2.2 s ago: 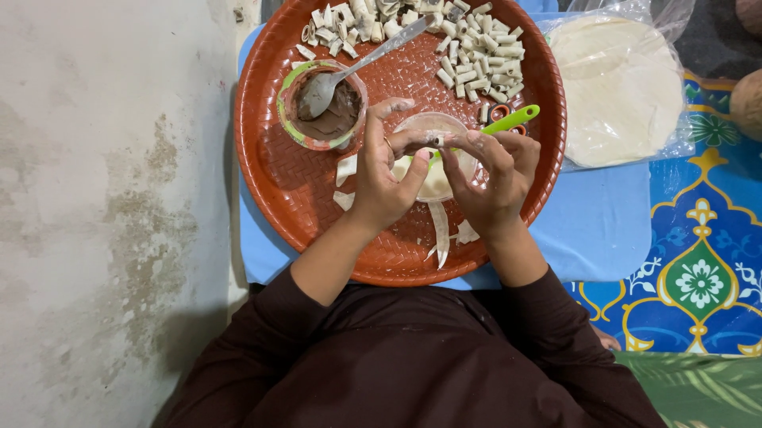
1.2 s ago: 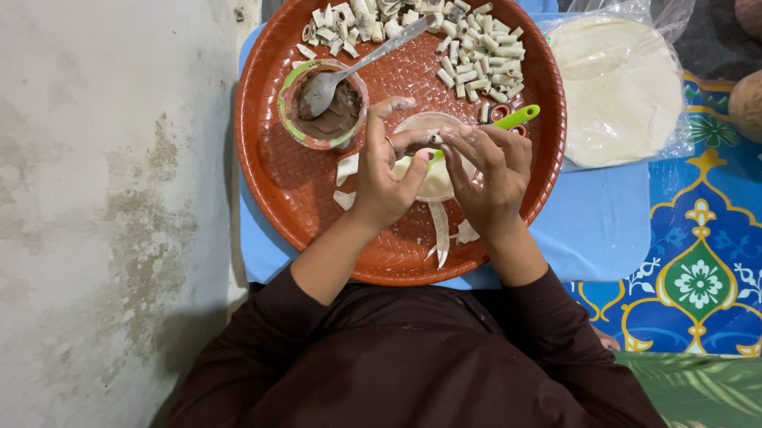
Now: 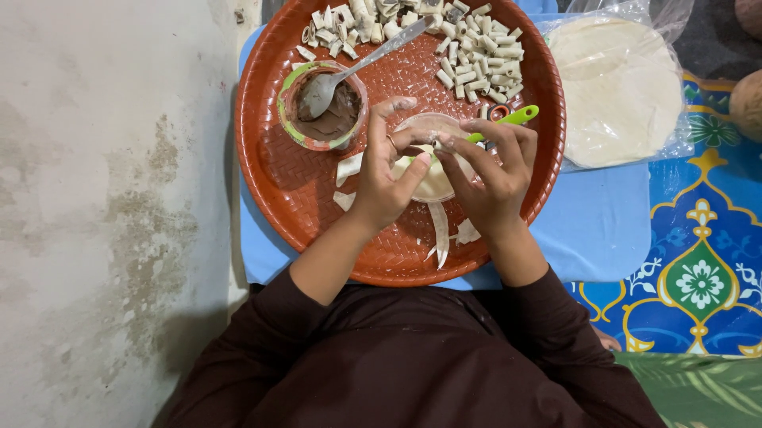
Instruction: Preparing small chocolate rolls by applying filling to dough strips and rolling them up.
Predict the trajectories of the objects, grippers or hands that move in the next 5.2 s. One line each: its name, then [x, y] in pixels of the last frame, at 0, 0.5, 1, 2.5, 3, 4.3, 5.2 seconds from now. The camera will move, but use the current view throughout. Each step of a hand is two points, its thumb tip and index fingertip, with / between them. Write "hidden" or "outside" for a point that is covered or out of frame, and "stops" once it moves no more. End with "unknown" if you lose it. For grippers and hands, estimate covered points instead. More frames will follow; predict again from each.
left hand: [426, 154]/[408, 97] [425, 154]/[415, 103] [425, 155]/[414, 99] [450, 158]/[422, 104] [450, 158]/[427, 110] [403, 217]/[397, 215] [388, 208]/[400, 208]
right hand: [438, 144]/[446, 140] [445, 140]/[452, 136] [438, 142]/[440, 145] [466, 144]/[485, 101] [453, 146]/[505, 90] [438, 220]/[454, 192] [515, 150]/[523, 156]

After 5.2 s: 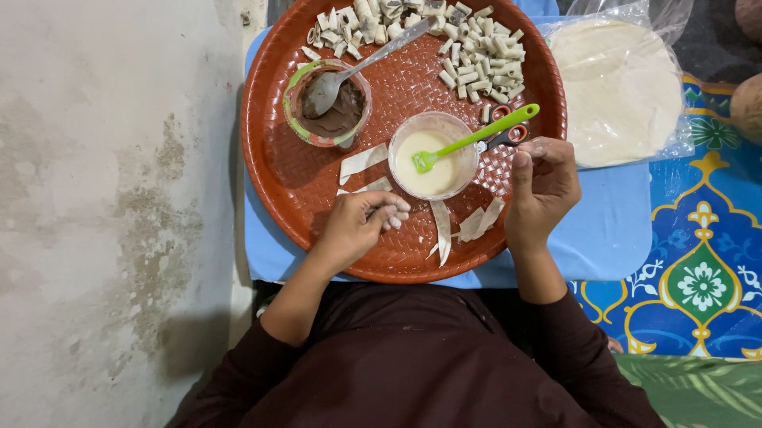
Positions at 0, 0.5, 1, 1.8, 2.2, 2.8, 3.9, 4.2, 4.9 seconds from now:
left hand: [392, 208]/[404, 207] [404, 212]/[398, 210] [391, 195]/[384, 226] [403, 210]/[405, 218] [411, 234]/[411, 226] [409, 223]/[417, 227] [414, 236]/[405, 235] [400, 226]/[382, 231] [384, 207]/[400, 202]

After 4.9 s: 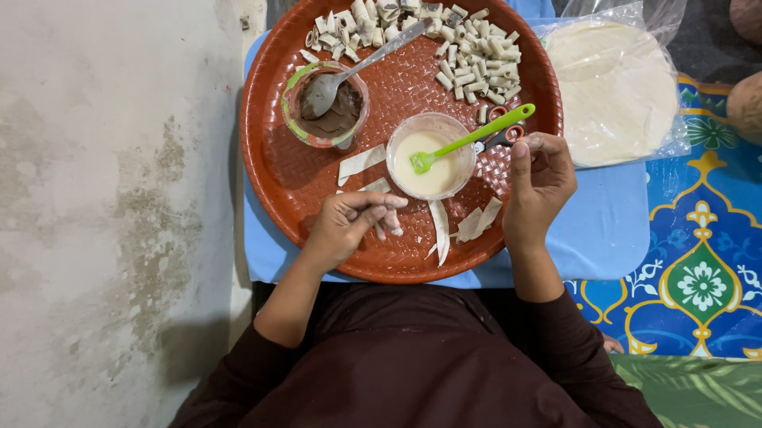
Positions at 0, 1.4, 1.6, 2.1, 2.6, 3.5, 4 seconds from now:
pale dough strip: [363, 160] [363, 160] [363, 160] [366, 158] [389, 194] [420, 160] [421, 163]
left hand: [384, 206]/[399, 201] [407, 233]/[393, 213] [391, 211]/[405, 203] [352, 177]/[343, 170] [378, 205]/[367, 198] [429, 177]/[403, 143] [424, 177]/[418, 161]
right hand: [522, 139]/[521, 148] [523, 141]/[523, 149] [522, 140]/[524, 148] [522, 140]/[524, 148] [444, 177]/[467, 146] [413, 71]/[418, 20] [368, 63]/[389, 48]

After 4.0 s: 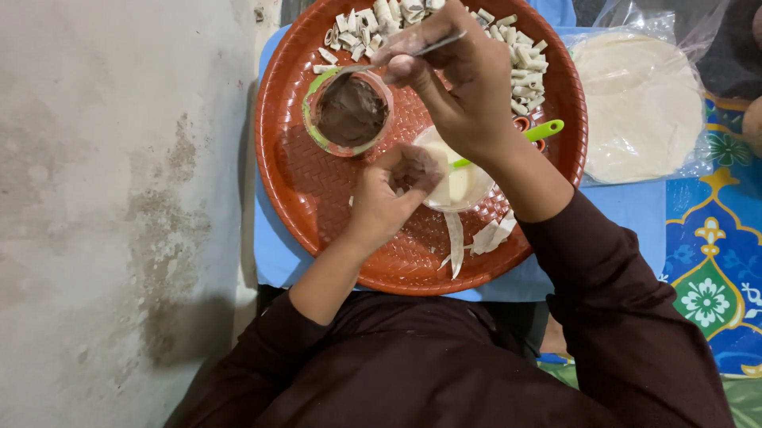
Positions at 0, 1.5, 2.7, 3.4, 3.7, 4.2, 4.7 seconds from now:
metal spoon: [393, 59] [527, 122] [516, 174] [387, 75] stops
left hand: [438, 180]/[432, 165] [430, 185]/[427, 151] [415, 180]/[419, 149] [406, 183]/[430, 152] [406, 178]/[426, 150] [409, 172]/[423, 152] [417, 176]/[427, 158]
right hand: [391, 66]/[414, 51] [587, 103]/[597, 108] [562, 168]/[575, 164] [418, 63]/[431, 51] [457, 81]/[485, 12] [453, 170]/[453, 180] [445, 165]/[454, 168]

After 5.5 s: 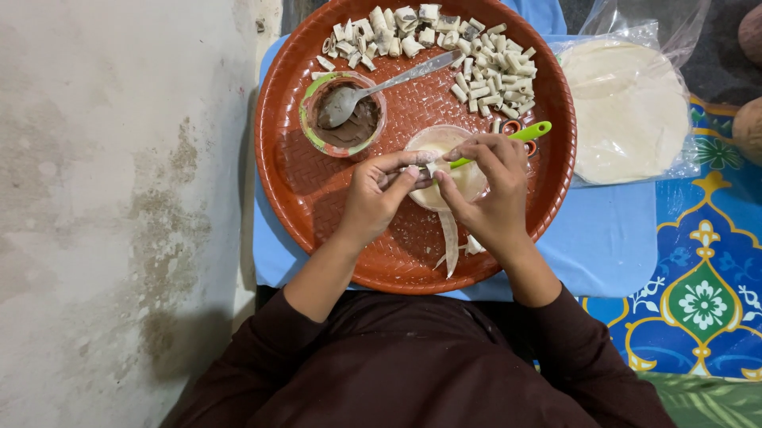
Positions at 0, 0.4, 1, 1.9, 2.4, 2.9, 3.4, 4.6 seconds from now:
left hand: [418, 170]/[427, 158] [415, 165]/[419, 154] [422, 173]/[419, 155] [434, 199]/[430, 166] [429, 194]/[428, 159] [429, 191]/[425, 155] [426, 186]/[427, 153] [418, 178]/[423, 158]
right hand: [440, 168]/[453, 162] [447, 176]/[454, 178] [443, 181]/[450, 180] [469, 173]/[436, 175] [476, 172]/[440, 177] [477, 172]/[438, 179] [469, 179]/[434, 181] [488, 175]/[438, 190]

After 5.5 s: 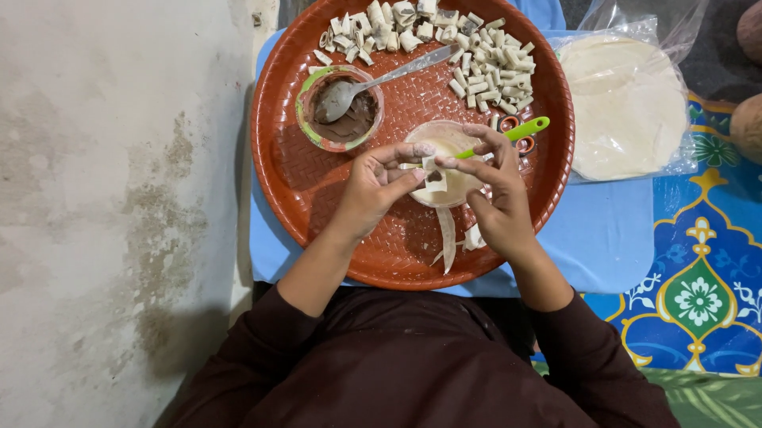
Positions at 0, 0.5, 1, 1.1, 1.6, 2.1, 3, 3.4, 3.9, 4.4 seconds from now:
left hand: [420, 175]/[421, 150] [420, 173]/[421, 150] [423, 174]/[424, 152] [422, 173]/[425, 151] [428, 179]/[430, 159] [428, 177]/[429, 156] [421, 179]/[402, 124] stops
right hand: [473, 193]/[438, 155] [492, 174]/[441, 169] [445, 183]/[445, 190] [444, 183]/[448, 186] [440, 171]/[467, 151] [439, 180]/[449, 168] [443, 173]/[474, 129] [444, 171]/[448, 157] [446, 172]/[446, 159] [443, 167]/[445, 153]

